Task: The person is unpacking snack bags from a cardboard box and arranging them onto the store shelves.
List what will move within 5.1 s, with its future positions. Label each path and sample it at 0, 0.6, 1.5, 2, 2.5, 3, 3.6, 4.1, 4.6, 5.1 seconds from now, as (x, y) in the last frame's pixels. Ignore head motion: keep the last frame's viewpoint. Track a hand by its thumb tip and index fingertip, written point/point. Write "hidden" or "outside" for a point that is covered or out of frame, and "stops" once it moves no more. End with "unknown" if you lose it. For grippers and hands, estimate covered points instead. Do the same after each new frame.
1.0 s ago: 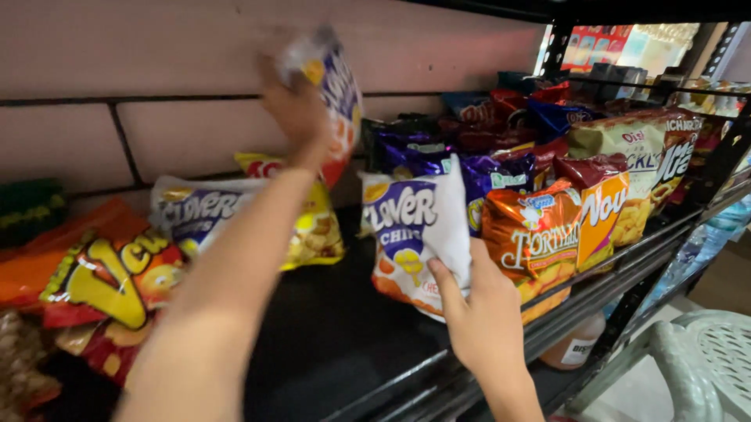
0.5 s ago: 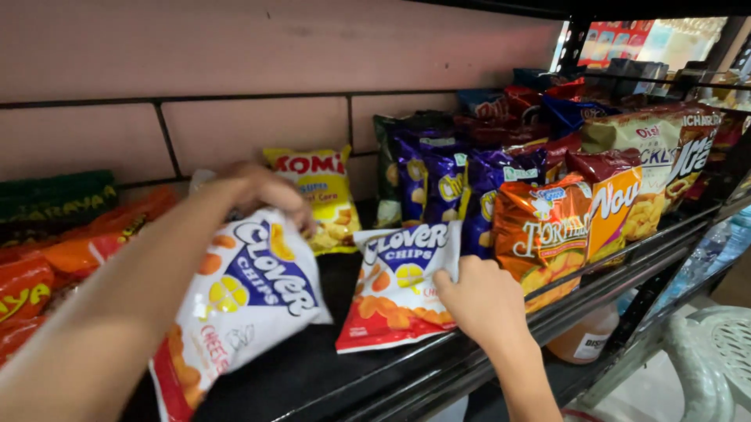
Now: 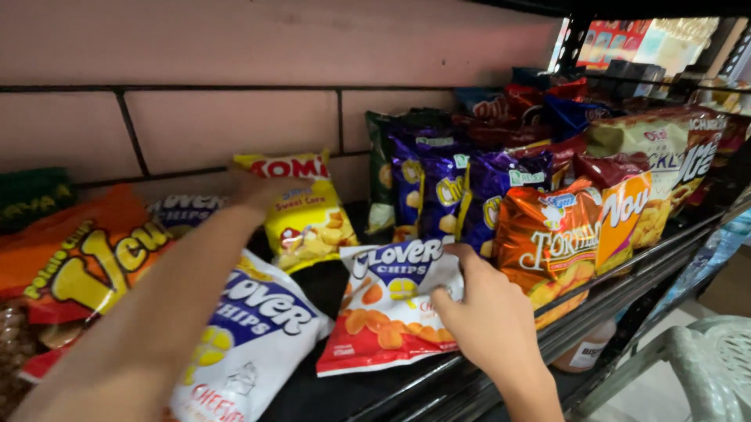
white and red Clover Chips bag: (391, 305) (393, 296) (393, 295) (385, 317) (373, 320) (377, 313) (378, 314) (383, 308) (387, 305) (365, 235)
small white Clover Chips bag: (188, 215) (188, 215) (188, 215) (208, 256) (317, 188) (326, 198) (313, 182) (316, 187) (273, 169) (273, 169)
yellow Tomi sweet corn bag: (298, 209) (367, 163) (360, 156) stops
left hand: (307, 181)/(253, 152) (355, 156)/(337, 128) (340, 165)/(337, 159) (225, 239)/(213, 220) (316, 164)/(318, 154) (320, 183)/(316, 186) (317, 185)/(277, 166) (313, 173)/(290, 155) (311, 173)/(282, 169) (345, 207)/(341, 198)
right hand: (438, 290)/(448, 244) (434, 291)/(445, 269) (439, 291)/(438, 272) (435, 303)/(433, 284) (429, 304)/(427, 284) (432, 299)/(429, 280) (432, 301)/(429, 281) (436, 298)/(432, 278) (440, 293)/(430, 272) (441, 274)/(440, 232)

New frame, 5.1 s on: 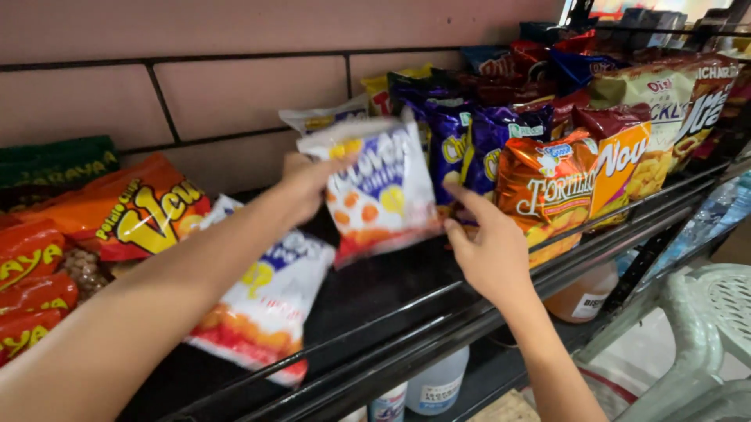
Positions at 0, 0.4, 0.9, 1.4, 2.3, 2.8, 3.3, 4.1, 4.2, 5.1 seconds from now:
large white Clover Chips bag: (264, 291) (264, 291) (264, 291) (264, 291) (374, 201) (358, 163) (365, 155) (358, 156) stops
white and red Clover Chips bag: (375, 188) (355, 134) (345, 160) (350, 159) (285, 124) stops
orange Vcut potato chips bag: (141, 217) (141, 217) (141, 217) (141, 217) (141, 217) (141, 217) (141, 217) (310, 267) (326, 249) (378, 149)
left hand: (355, 162)/(352, 154) (335, 107)/(319, 104) (323, 141)/(258, 130) (360, 193)/(317, 168) (385, 176)/(379, 170) (362, 148)/(332, 92) (379, 194)/(353, 145) (334, 206)/(344, 122) (360, 167)/(381, 89) (406, 232)/(413, 172)
right hand: (449, 222)/(449, 181) (446, 227)/(447, 221) (442, 229)/(444, 225) (446, 230)/(446, 230) (391, 222)/(413, 172) (400, 209)/(389, 150) (400, 206)/(390, 164) (363, 234)/(351, 226) (372, 245)/(363, 191) (402, 226)/(413, 139)

